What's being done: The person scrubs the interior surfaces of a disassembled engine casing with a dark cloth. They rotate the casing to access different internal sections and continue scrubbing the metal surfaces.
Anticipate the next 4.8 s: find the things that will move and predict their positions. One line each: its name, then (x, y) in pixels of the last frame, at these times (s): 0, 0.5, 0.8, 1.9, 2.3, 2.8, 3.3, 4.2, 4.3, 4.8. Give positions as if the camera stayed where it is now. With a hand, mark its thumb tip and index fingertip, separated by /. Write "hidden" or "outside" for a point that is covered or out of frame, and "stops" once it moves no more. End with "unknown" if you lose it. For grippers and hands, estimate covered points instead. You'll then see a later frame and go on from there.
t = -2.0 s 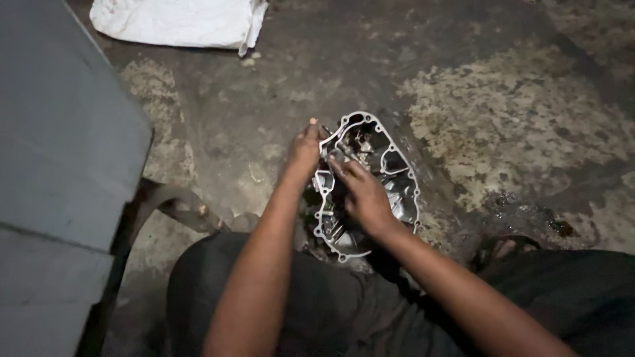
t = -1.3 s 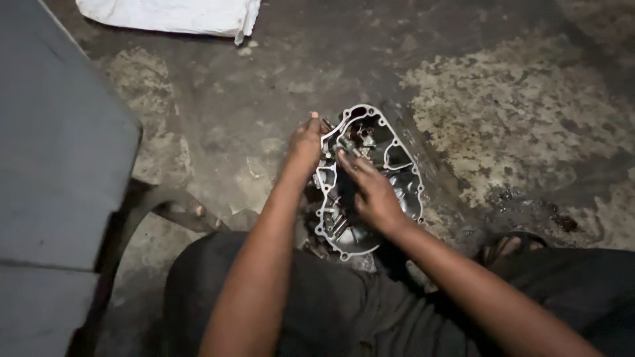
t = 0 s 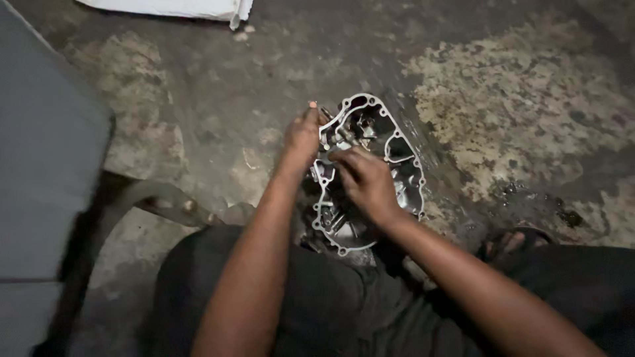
dark grey cloth: (339, 174) (344, 171) (342, 178) (340, 196) (336, 189) (330, 189) (330, 214) (333, 209) (335, 203) (332, 212)
left hand: (313, 105)/(325, 125) (311, 106)/(325, 126) (313, 106)/(324, 126) (317, 104)/(326, 123) (314, 99)/(323, 116) (313, 104)/(342, 130) (306, 105)/(327, 122) (314, 101)/(324, 108) (316, 102)/(326, 109) (313, 105)/(334, 116)
right hand: (338, 168)/(332, 155) (345, 153)/(340, 144) (343, 167)/(337, 159) (357, 207)/(339, 183) (352, 200)/(335, 178) (334, 180)/(313, 158) (331, 210)/(323, 195) (352, 215)/(322, 186) (354, 208)/(321, 173) (350, 207)/(317, 185)

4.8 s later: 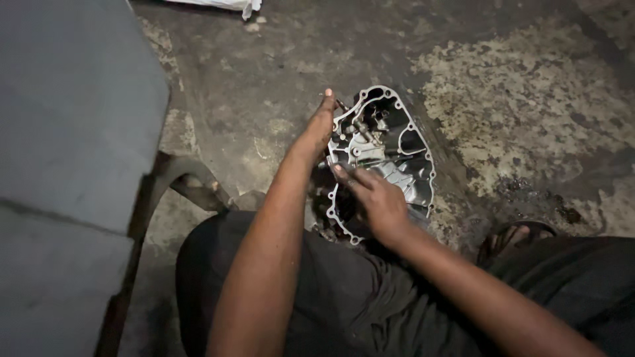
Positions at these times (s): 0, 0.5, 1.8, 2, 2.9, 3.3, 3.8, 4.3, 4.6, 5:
dark grey cloth: (347, 196) (345, 195) (347, 196) (368, 185) (371, 183) (522, 131) (450, 154) (405, 119) (358, 104) (340, 146)
left hand: (327, 93)/(345, 106) (325, 89)/(341, 102) (327, 92)/(324, 98) (296, 82)/(313, 98) (294, 124)/(296, 129) (455, 248)/(449, 206) (401, 162)/(399, 140) (351, 157)/(342, 134) (354, 175)/(312, 149) (346, 181)/(305, 140)
right hand: (364, 192)/(334, 169) (353, 188)/(327, 166) (361, 191)/(337, 167) (371, 178)/(364, 164) (383, 193)/(366, 169) (582, 93)/(576, 100) (529, 111)/(501, 101) (396, 139)/(413, 106) (364, 111)/(367, 85) (352, 147)/(334, 124)

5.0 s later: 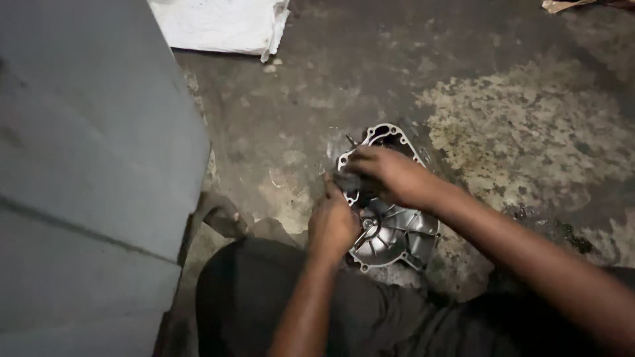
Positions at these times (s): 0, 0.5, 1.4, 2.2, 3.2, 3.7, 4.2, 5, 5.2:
dark grey cloth: (353, 180) (337, 170) (333, 165) (379, 134) (354, 148) (402, 127) (400, 143) (396, 137) (359, 160)
left hand: (359, 212)/(321, 173) (357, 207)/(333, 186) (351, 208)/(330, 177) (360, 209)/(323, 170) (356, 209)/(331, 166) (362, 206)/(326, 169) (354, 206)/(328, 167) (361, 209)/(329, 171) (356, 206)/(331, 184)
right hand: (365, 181)/(348, 161) (344, 175)/(344, 156) (348, 172)/(345, 154) (384, 144)/(389, 116) (360, 167)/(363, 130) (410, 134)/(408, 115) (407, 170)/(402, 138) (407, 143)/(408, 135) (378, 184)/(376, 157)

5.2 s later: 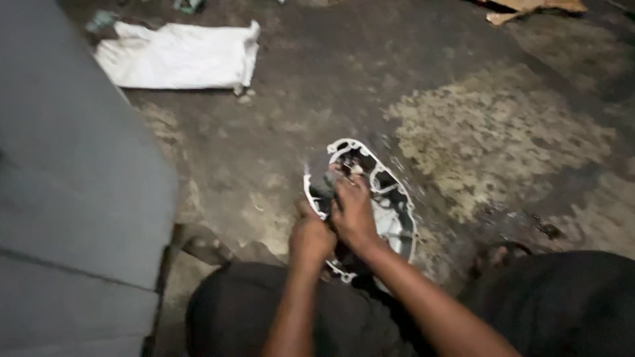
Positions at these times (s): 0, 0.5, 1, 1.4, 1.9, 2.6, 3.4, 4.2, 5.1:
dark grey cloth: (323, 181) (381, 147) (399, 173) (371, 170) (384, 197) (428, 246) (397, 221) (408, 221) (399, 218)
left hand: (327, 223)/(303, 206) (335, 227)/(302, 199) (335, 228)/(302, 203) (334, 226)/(313, 216) (332, 226)/(308, 215) (341, 223)/(299, 197) (399, 230)/(392, 216) (396, 225)/(387, 224) (390, 213)/(389, 206)
right hand: (343, 201)/(338, 178) (383, 152)/(388, 136) (417, 163)/(416, 156) (389, 163)/(372, 143) (395, 200)/(385, 178) (438, 234)/(429, 223) (399, 229)/(390, 215) (413, 203)/(408, 186) (405, 217)/(401, 200)

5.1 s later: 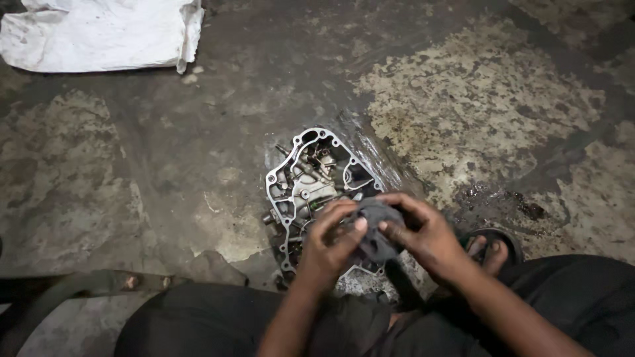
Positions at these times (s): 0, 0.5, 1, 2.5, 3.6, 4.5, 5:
dark grey cloth: (375, 230) (373, 231) (377, 204) (354, 194) (390, 240) (383, 247) (391, 217)
left hand: (363, 230)/(362, 216) (327, 207)/(337, 209) (347, 199)/(361, 188) (361, 216)/(353, 219) (375, 220)/(368, 203) (361, 223)/(361, 233) (390, 248)/(381, 233)
right hand: (383, 228)/(378, 204) (381, 243)/(378, 232) (393, 208)/(404, 198) (365, 232)/(368, 221) (389, 218)/(382, 198) (385, 257)/(373, 236) (388, 227)/(376, 211)

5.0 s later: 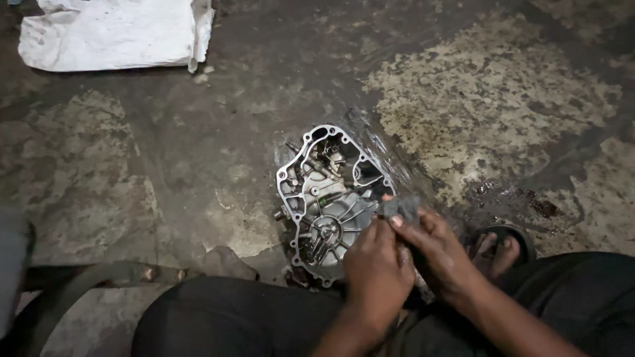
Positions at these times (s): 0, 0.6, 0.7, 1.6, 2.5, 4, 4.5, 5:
dark grey cloth: (401, 213) (329, 200) (329, 189) (361, 205) (314, 189) (311, 211) (317, 224) (338, 218)
left hand: (400, 244)/(391, 230) (265, 177)/(267, 179) (258, 173)/(260, 176) (358, 225)/(358, 210) (270, 171)/(282, 184) (273, 177)/(287, 189) stops
right hand: (397, 223)/(385, 207) (353, 233)/(338, 190) (343, 218)/(339, 186) (361, 212)/(349, 207) (321, 200)/(316, 190) (317, 222)/(317, 207) (327, 240)/(317, 224) (345, 237)/(334, 220)

